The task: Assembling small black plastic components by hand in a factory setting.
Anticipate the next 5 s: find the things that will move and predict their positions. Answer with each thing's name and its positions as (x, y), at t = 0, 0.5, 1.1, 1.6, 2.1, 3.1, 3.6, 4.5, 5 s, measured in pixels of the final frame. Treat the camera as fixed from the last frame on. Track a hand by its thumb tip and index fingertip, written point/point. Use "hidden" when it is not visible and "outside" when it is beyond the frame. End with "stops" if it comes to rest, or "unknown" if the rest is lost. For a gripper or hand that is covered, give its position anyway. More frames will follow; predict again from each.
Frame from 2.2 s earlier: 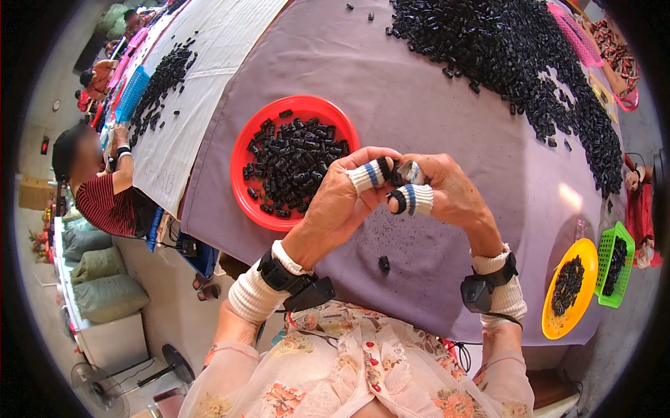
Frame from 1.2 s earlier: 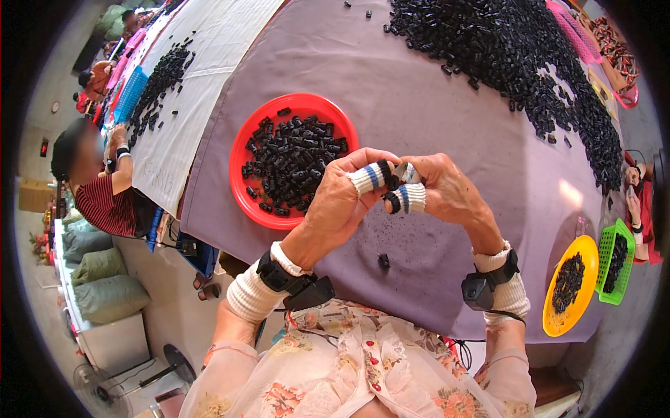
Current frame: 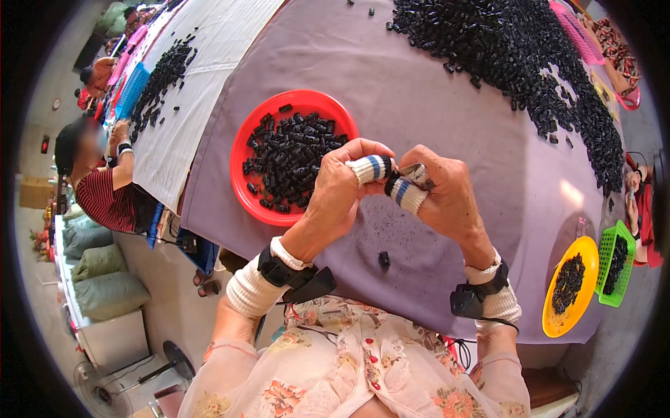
small tape-wrapped metal blade: (416, 173) (430, 169) (424, 168) (412, 167) stops
right hand: (399, 184)/(402, 170) (419, 179)/(414, 162) (398, 194)/(415, 179) (389, 198)/(404, 179) (389, 197)/(397, 179) (389, 201)/(396, 189) (388, 202)/(396, 191) (390, 200)/(402, 184) (390, 198)/(401, 185)

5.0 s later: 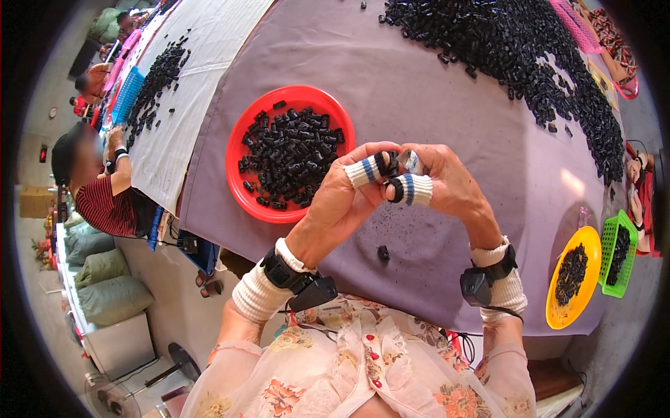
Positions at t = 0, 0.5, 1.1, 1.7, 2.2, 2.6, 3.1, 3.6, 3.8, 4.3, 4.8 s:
right hand: (385, 191)/(396, 177) (386, 194)/(395, 179) (388, 192)/(401, 178) (384, 195)/(395, 177) (391, 195)/(405, 177) (390, 193)/(402, 179) (388, 194)/(398, 181) (386, 197)/(396, 180) (387, 198)/(399, 183) (392, 185)/(411, 174) (393, 189)/(411, 174)

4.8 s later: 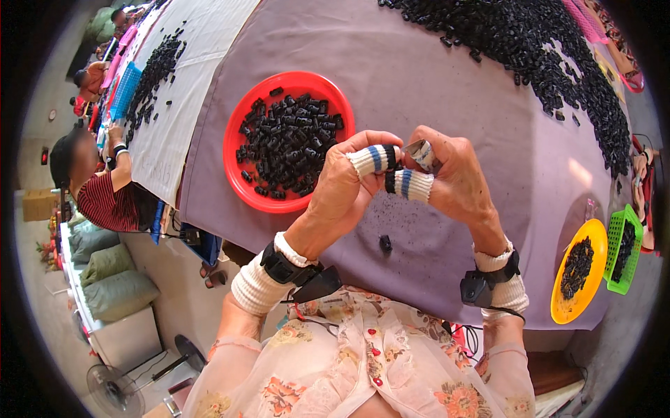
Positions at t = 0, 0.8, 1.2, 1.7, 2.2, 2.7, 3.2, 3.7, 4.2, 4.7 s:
small tape-wrapped metal blade: (420, 154) (414, 155) (413, 165) (414, 158) (411, 167) (412, 169) (416, 161) (412, 175) (435, 160) (430, 170)
right hand: (395, 177)/(413, 161) (390, 192)/(408, 171) (392, 196)/(406, 179) (398, 192)/(415, 174) (401, 193)/(406, 181) (399, 196)/(413, 180) (399, 192)/(414, 177) (401, 197)/(413, 186) (398, 186)/(406, 149) (400, 187)/(406, 153)

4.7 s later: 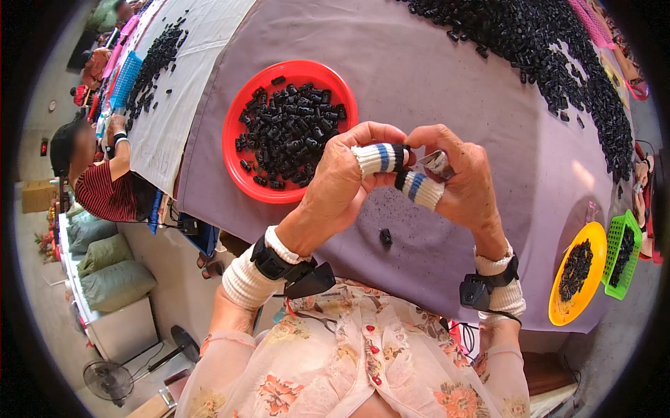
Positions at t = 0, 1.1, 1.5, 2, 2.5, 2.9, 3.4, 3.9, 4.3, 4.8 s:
small black plastic component: (405, 160) (406, 163) (403, 165) (401, 161) (378, 165) (317, 131) hidden hidden hidden hidden
small black plastic component: (385, 237) (385, 237) (385, 237) (385, 237) (385, 237) (385, 237) (391, 235) (396, 233) (385, 194) (384, 146)
small tape-wrapped metal blade: (434, 164) (425, 154) (419, 162) (436, 158) (412, 159) (407, 177) (398, 217) (433, 191) (472, 172) (421, 143)
left hand: (391, 144)/(399, 135) (386, 145)/(405, 133) (388, 145)/(403, 136) (378, 146)/(396, 136) (357, 156)/(370, 143) (298, 133)/(307, 123) (330, 188)/(341, 180) (387, 232)/(397, 222) (373, 195)/(383, 185) (363, 140)/(382, 129)
right hand: (404, 180)/(411, 145) (396, 191)/(416, 168) (397, 187)/(409, 168) (401, 177)/(412, 148) (390, 177)/(382, 149) (395, 193)/(395, 182) (397, 223)/(399, 216) (423, 203)/(421, 196) (451, 184)/(454, 180) (390, 164)/(403, 154)

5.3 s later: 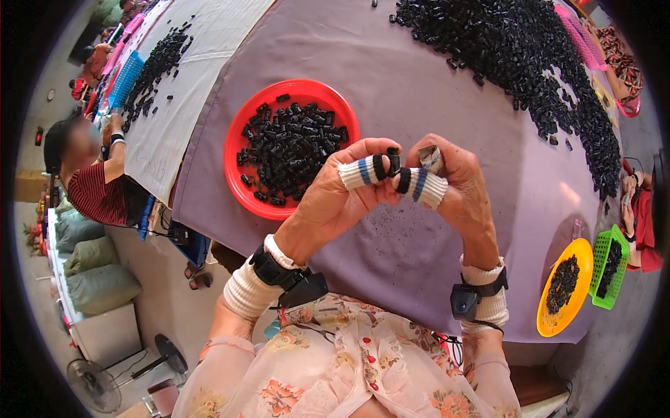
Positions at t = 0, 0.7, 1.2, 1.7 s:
small tape-wrapped metal blade: (429, 158) (435, 157) (442, 164) (443, 165)
left hand: (375, 154)/(393, 143) (379, 151)/(399, 139) (384, 152)/(396, 138) (392, 163)/(397, 142)

